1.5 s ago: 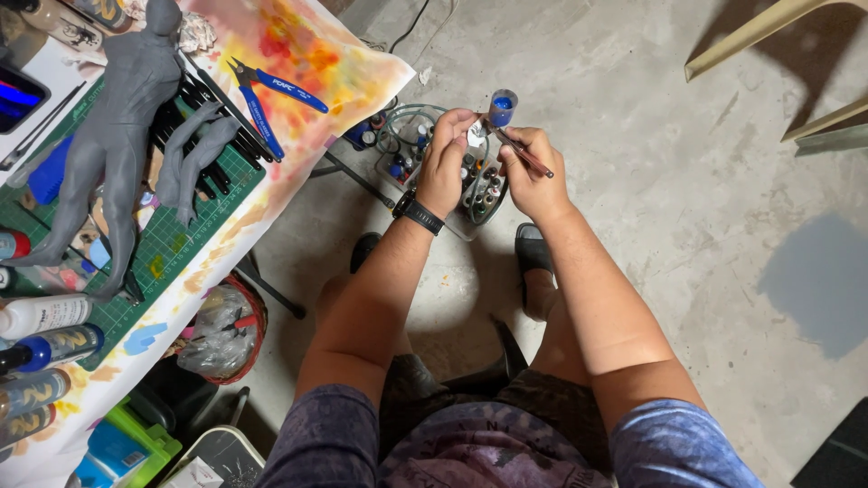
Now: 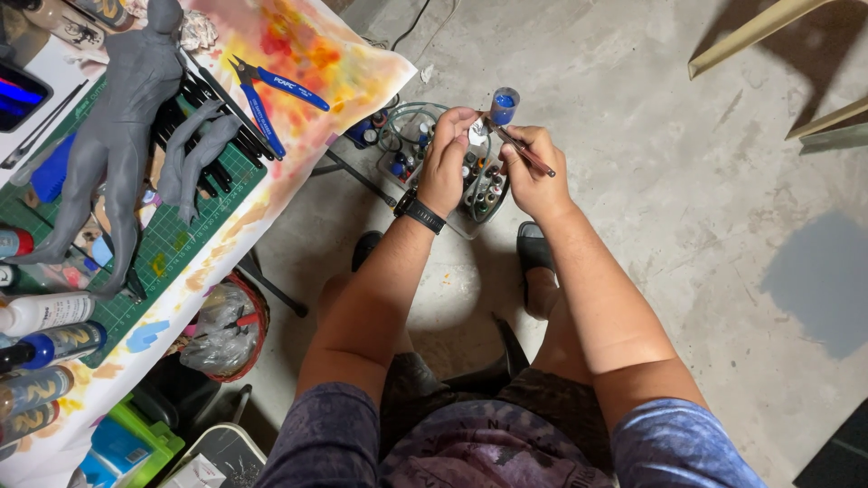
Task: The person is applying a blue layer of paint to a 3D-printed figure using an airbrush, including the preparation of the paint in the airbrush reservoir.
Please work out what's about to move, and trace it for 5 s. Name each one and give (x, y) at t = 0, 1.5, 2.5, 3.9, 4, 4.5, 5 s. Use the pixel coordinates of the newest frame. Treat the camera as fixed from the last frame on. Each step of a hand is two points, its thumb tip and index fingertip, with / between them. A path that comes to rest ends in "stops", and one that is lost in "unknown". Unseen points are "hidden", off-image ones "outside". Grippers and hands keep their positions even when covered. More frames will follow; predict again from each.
airbrush with blue paint cup: (514, 141) (513, 141) (513, 141) (505, 152) (502, 157) (501, 156) (521, 155)
crumpled white tissue: (477, 133) (477, 132) (478, 132) (469, 126) (473, 121) (457, 114) (455, 115)
left hand: (462, 139)/(470, 112) (465, 138)/(474, 111) (465, 138)/(474, 111) (469, 134)/(467, 110) (468, 131)/(469, 112) (448, 124)/(446, 109) (448, 122)/(445, 109)
right hand: (508, 146)/(509, 134) (509, 146)/(511, 134) (508, 145)/(510, 133) (496, 158)/(499, 145) (489, 165)/(488, 154) (491, 165)/(481, 159) (517, 161)/(506, 166)

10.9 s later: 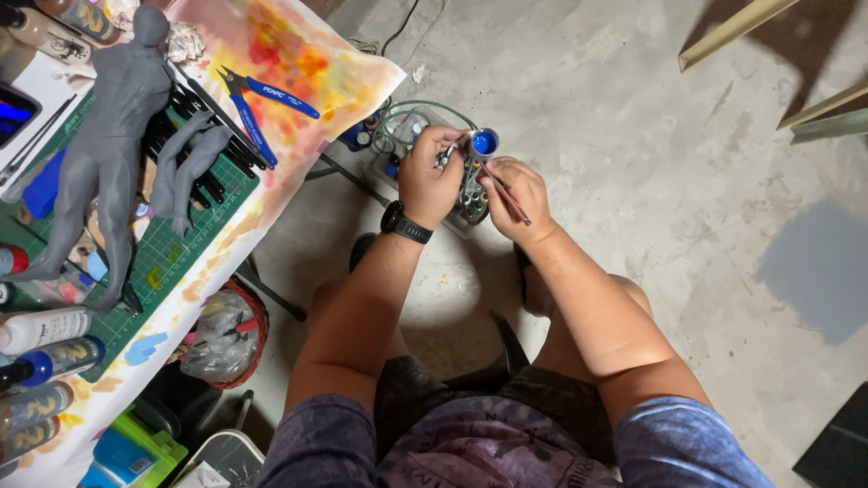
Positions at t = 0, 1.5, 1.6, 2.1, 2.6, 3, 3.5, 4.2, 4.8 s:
airbrush with blue paint cup: (491, 172) (494, 172) (493, 168) (513, 164) (515, 175) (513, 186) (512, 182) (538, 151) (494, 192)
crumpled white tissue: (452, 146) (455, 148) (454, 146) (430, 125) (430, 124) (431, 124) (430, 123) (321, 42) (242, 58)
left hand: (457, 152)/(458, 135) (457, 150)/(460, 132) (459, 148)/(465, 130) (423, 129)/(417, 117) (421, 133)/(416, 122) (422, 133)/(419, 122) (422, 132)/(417, 121) (298, 70)/(314, 65) (222, 67)/(232, 56)
right hand: (483, 178)/(488, 167) (488, 178)/(491, 165) (487, 177)/(487, 164) (500, 168)/(490, 167) (505, 175)/(492, 179) (502, 181)/(488, 190) (500, 183)/(491, 188) (527, 155)/(514, 158) (484, 192)/(469, 193)

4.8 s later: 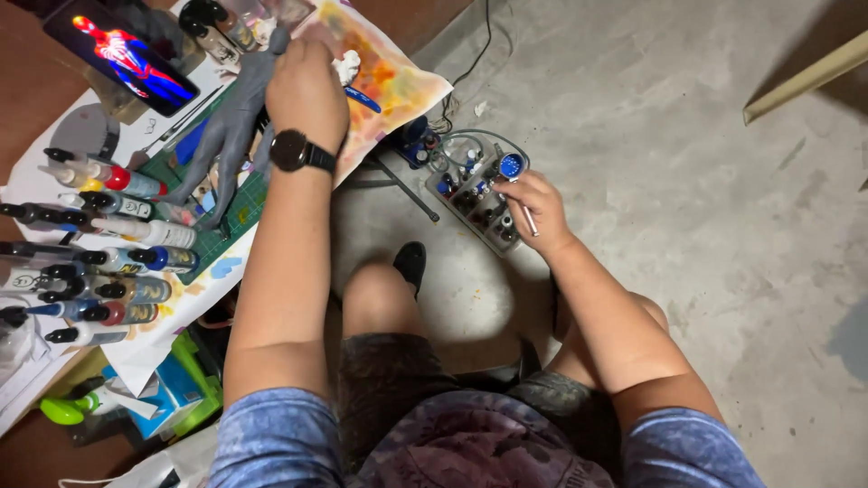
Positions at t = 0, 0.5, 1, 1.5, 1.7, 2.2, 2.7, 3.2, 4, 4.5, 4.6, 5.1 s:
airbrush with blue paint cup: (517, 191) (505, 199) (522, 184) (528, 181) (529, 181) (554, 184) (683, 163) (667, 213) (717, 173) (674, 166) (679, 167) (700, 170)
gray 3D-printed figure body: (237, 115) (237, 115) (235, 117) (234, 111) (230, 109) (219, 67) (501, 182) (555, 186) (541, 144) (537, 162) (528, 164) (547, 141)
left hand: (320, 70)/(328, 63) (358, 182)/(354, 175) (245, 127)/(224, 113) (247, 133)/(226, 131) (239, 128)/(225, 134) (244, 129)/(170, 72) (495, 187)/(505, 181) (559, 202)/(565, 187) (550, 186)/(522, 151) (533, 214)/(515, 160) (526, 212)/(505, 174) (539, 193)/(514, 151)
right hand: (508, 190)/(495, 189) (497, 198)/(484, 194) (514, 190)/(504, 188) (521, 184)/(510, 181) (521, 186)/(510, 184) (541, 187)/(530, 181) (662, 163)/(654, 153) (651, 212)/(643, 203) (700, 174)/(694, 162) (663, 170)/(660, 156) (666, 171)/(662, 156) (689, 173)/(699, 154)

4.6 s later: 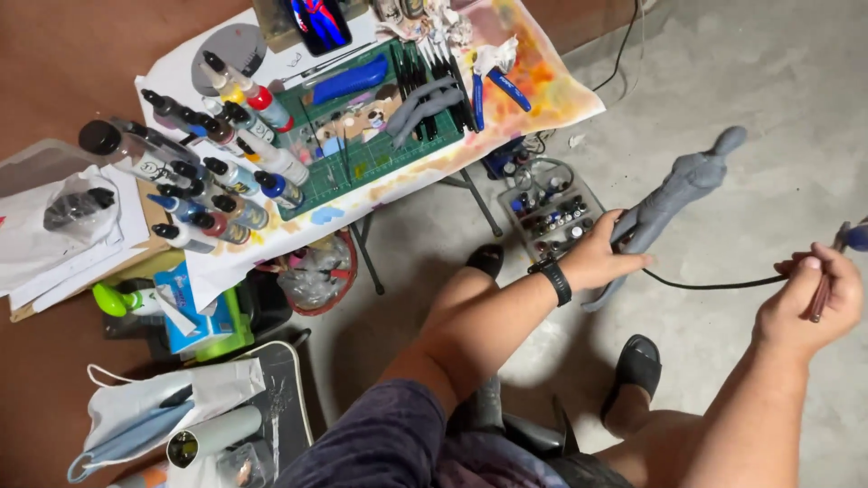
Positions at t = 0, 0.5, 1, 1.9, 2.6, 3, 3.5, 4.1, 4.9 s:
airbrush with blue paint cup: (833, 264) outside (842, 293) (824, 292) (815, 291) (815, 291) (808, 289) (792, 285) (791, 284)
gray 3D-printed figure body: (659, 210) (679, 193) (693, 202) (681, 210) (684, 212) (684, 215) (682, 217) stops
left hand: (650, 259)/(627, 213) (657, 243)/(635, 192) (666, 249)/(661, 196) (657, 247)/(657, 199) (664, 247)/(676, 208) (664, 243)/(675, 216) (663, 243)/(674, 214) (662, 240)/(668, 207) (661, 240)/(668, 207)
right hand: (814, 264)/(813, 247) (852, 275)/outside (831, 284)/(856, 280) (812, 282)/(833, 277) (803, 281)/(826, 276) (803, 281)/(827, 275) (796, 279)/(815, 278) (779, 277)/(803, 277) (779, 276)/(801, 278)

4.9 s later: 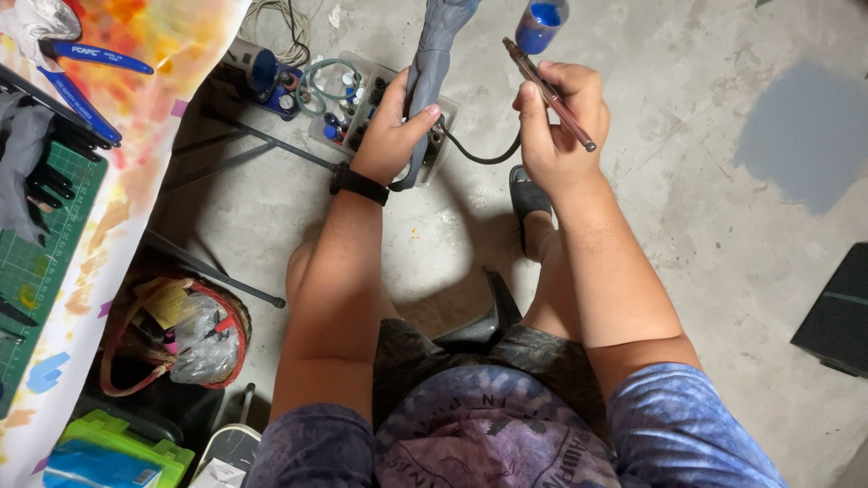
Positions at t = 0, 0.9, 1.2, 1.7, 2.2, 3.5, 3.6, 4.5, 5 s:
airbrush with blue paint cup: (545, 89) (549, 88) (555, 85) (562, 80) (557, 85) (571, 85) stops
left hand: (433, 107)/(419, 62) (433, 112)/(408, 62) (434, 112)/(406, 60) (436, 114)/(408, 61) (433, 112)/(407, 58) (427, 112)/(396, 52) stops
right hand: (531, 88)/(549, 76) (533, 88)/(552, 75) (541, 84)/(557, 74) (547, 79)/(567, 70) (543, 83)/(559, 73) (555, 84)/(569, 61) (551, 88)/(564, 67) (556, 83)/(575, 75) (550, 86)/(569, 75)

